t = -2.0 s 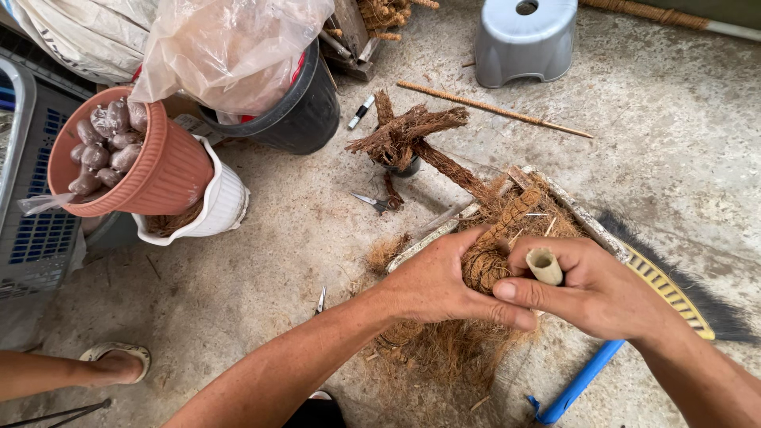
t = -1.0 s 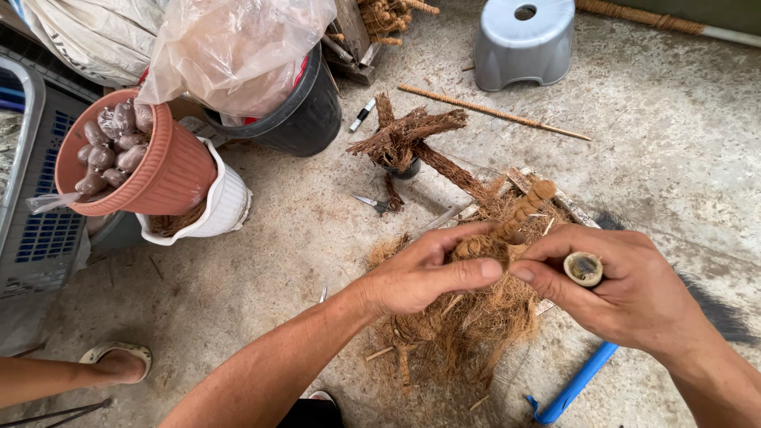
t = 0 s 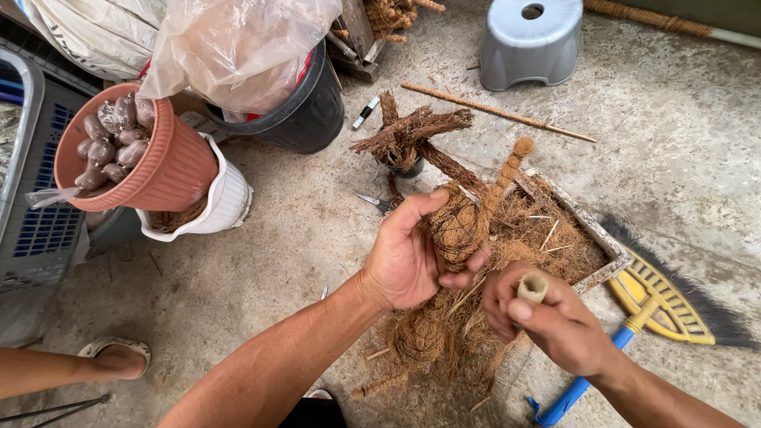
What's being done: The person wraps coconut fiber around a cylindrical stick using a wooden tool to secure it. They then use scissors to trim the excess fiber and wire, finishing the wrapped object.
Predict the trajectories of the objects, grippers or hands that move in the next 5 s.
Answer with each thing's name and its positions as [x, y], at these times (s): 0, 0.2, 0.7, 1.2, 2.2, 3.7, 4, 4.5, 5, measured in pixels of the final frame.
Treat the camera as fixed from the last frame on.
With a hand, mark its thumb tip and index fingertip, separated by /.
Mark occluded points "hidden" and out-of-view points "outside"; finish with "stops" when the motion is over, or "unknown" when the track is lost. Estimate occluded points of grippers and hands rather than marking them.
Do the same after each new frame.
thread-bound coconut fiber figure: [457, 235] [458, 240] [488, 291] [490, 237] [467, 227] [495, 238] [500, 245] [498, 228] [463, 214]
cream tube spool of black thread: [531, 290] [527, 286] [536, 234] [517, 282] [484, 316] [547, 293] [562, 319] [507, 318] [476, 337]
left hand: [438, 195]/[475, 212] [438, 194]/[482, 221] [508, 316]/[491, 280] [500, 248]/[515, 219] [451, 185]/[473, 184] [493, 253]/[498, 217] [505, 258]/[520, 228] [494, 247]/[504, 209] [434, 177]/[467, 173]
right hand: [513, 303]/[509, 315] [528, 294]/[521, 310] [517, 250]/[529, 266] [510, 291]/[516, 276] [467, 324]/[477, 315] [523, 291]/[541, 284] [514, 304]/[531, 296] [482, 318]/[497, 304] [465, 348]/[477, 324]

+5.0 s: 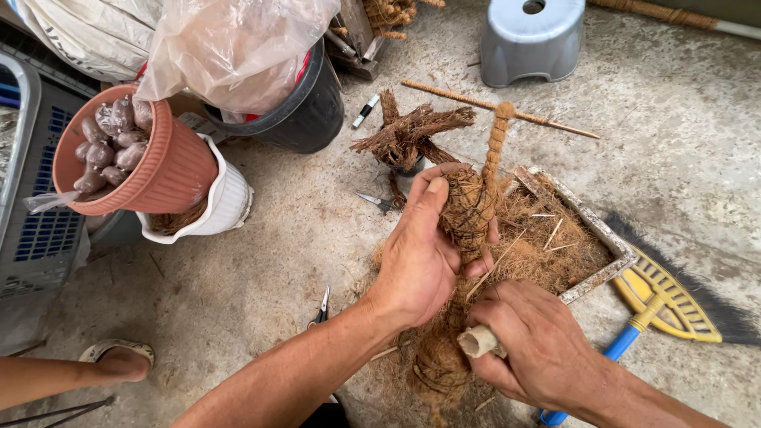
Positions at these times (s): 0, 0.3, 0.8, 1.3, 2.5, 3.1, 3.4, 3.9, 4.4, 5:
thread-bound coconut fiber figure: [466, 216] [472, 235] [518, 289] [504, 285] [505, 248] [486, 239] [513, 281] [518, 291] [507, 235] [570, 246]
cream tube spool of black thread: [479, 341] [541, 327] [555, 254] [548, 238] [516, 323] [554, 305] [561, 255] [541, 221] [516, 266] [624, 273]
left hand: [436, 179]/[469, 175] [442, 186]/[496, 214] [506, 251]/[523, 263] [519, 298]/[497, 281] [497, 226]/[504, 208] [452, 196]/[489, 202] [482, 243]/[511, 246] [503, 270]/[511, 267] [504, 248]/[511, 224] [544, 242]/[568, 223]
right hand: [468, 352]/[480, 328] [505, 345]/[515, 345] [546, 280]/[556, 294] [531, 258]/[538, 266] [488, 319]/[503, 310] [520, 320]/[528, 332] [554, 281]/[522, 285] [532, 240]/[528, 246] [524, 276]/[519, 257] [580, 276]/[584, 272]

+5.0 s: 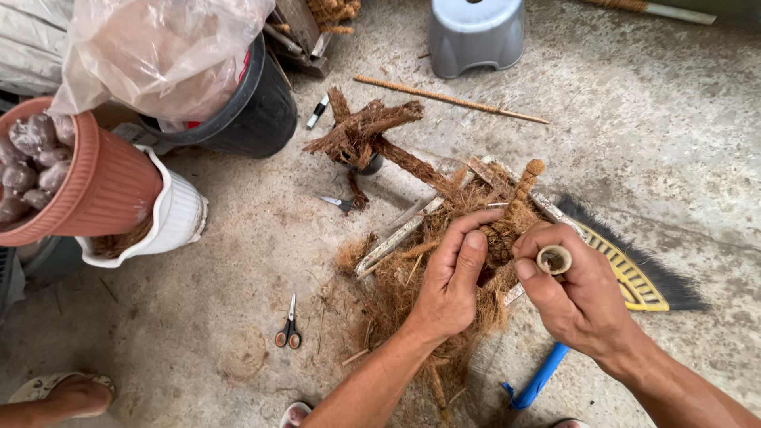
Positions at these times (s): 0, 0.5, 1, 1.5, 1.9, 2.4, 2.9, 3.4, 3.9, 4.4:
thread-bound coconut fiber figure: [502, 240] [480, 246] [457, 239] [456, 237] [492, 242] [500, 257] [530, 292] [532, 296] [437, 306] [508, 274]
cream tube spool of black thread: [554, 260] [490, 299] [498, 298] [525, 267] [537, 250] [551, 249] [561, 230] [542, 247] [533, 264] [518, 304]
left hand: [477, 239]/[500, 217] [452, 237]/[473, 222] [420, 218]/[448, 201] [459, 249]/[457, 206] [476, 243]/[479, 218] [472, 245]/[491, 231] [530, 322]/[536, 267] [540, 315]/[531, 274] [533, 296]/[524, 269] [514, 287]/[505, 253]
right hand: [516, 268]/[519, 263] [474, 308]/[487, 283] [478, 306]/[485, 302] [504, 278]/[488, 291] [527, 259]/[533, 280] [541, 260]/[551, 283] [553, 243]/[548, 250] [529, 266]/[540, 264] [520, 277]/[529, 274] [514, 316]/[523, 292]

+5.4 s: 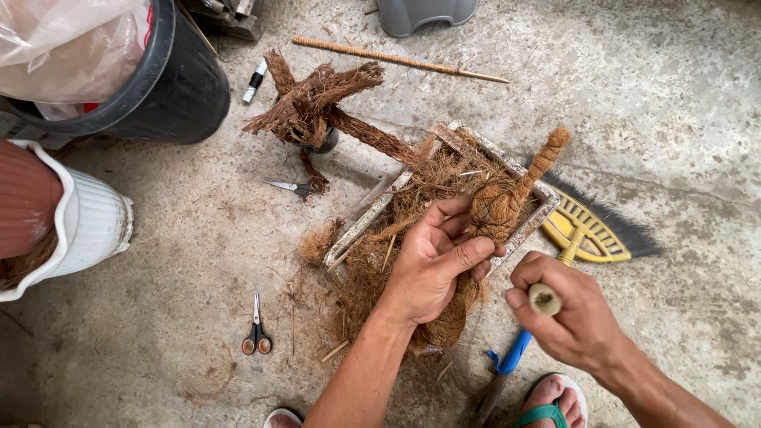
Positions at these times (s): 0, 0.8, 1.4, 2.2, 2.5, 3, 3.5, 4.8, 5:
thread-bound coconut fiber figure: [492, 220] [545, 285] [506, 244] [503, 235] [517, 253] [517, 274] [497, 236] [502, 240] [510, 256]
cream tube spool of black thread: [545, 300] [547, 209] [518, 276] [584, 282] [574, 246] [558, 206] [520, 301] [567, 299] [579, 278]
left hand: [484, 241]/[474, 200] [531, 317]/[536, 266] [504, 281]/[503, 215] [487, 261]/[502, 211] [509, 277]/[514, 227] [526, 304]/[524, 255] [518, 259]/[484, 212] [492, 266]/[486, 219] [507, 288]/[502, 234]
right hand: [510, 297]/[521, 294] [536, 232]/[538, 241] [514, 279]/[527, 262] [551, 298]/[554, 304] [568, 257]/[570, 271] [541, 228]/[549, 241] [517, 303]/[535, 290] [533, 311]/[540, 319] [562, 292]/[565, 305]

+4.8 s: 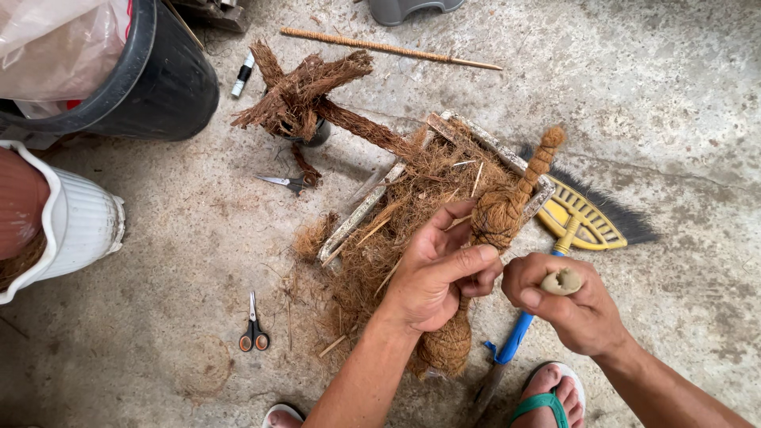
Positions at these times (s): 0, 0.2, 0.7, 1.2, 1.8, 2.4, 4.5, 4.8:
thread-bound coconut fiber figure: [495, 226] [503, 241] [525, 278] [507, 260] [490, 232] [480, 216] hidden hidden
cream tube spool of black thread: [561, 283] [573, 261] [556, 206] [551, 231] [509, 300] [530, 299] hidden hidden
left hand: [485, 252]/[478, 206] [501, 274]/[495, 219] [538, 318]/[527, 255] [535, 278]/[512, 229] [509, 245]/[487, 188] [501, 241]/[482, 177] [284, 329]/[282, 317] [277, 425]/[269, 426]
right hand: [528, 296]/[535, 304] [556, 276]/[559, 289] [540, 218]/[538, 230] [538, 249]/[549, 241] [507, 305]/[529, 287] [504, 299]/[516, 292] [320, 264]/[318, 248] unknown

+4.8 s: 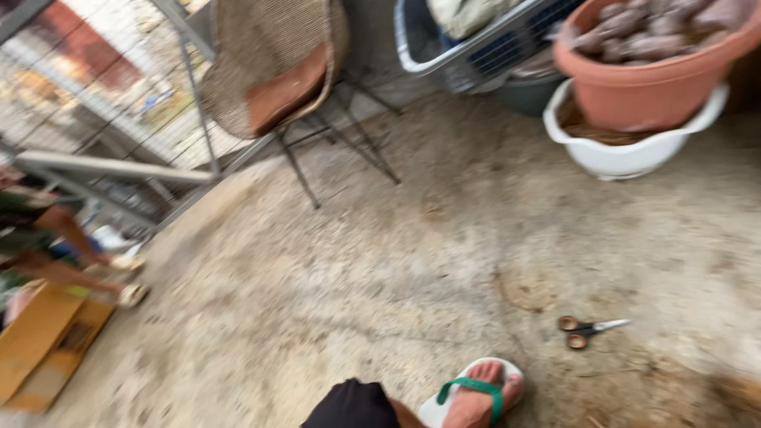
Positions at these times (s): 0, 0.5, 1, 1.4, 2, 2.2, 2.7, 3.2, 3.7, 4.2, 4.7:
thread-bound coconut fiber figure: hidden hidden [727, 387] outside outside outside outside outside outside outside outside
left hand: [510, 372]/[498, 360] [513, 361]/[498, 358] [711, 379]/[731, 364] outside outside outside outside outside outside outside outside

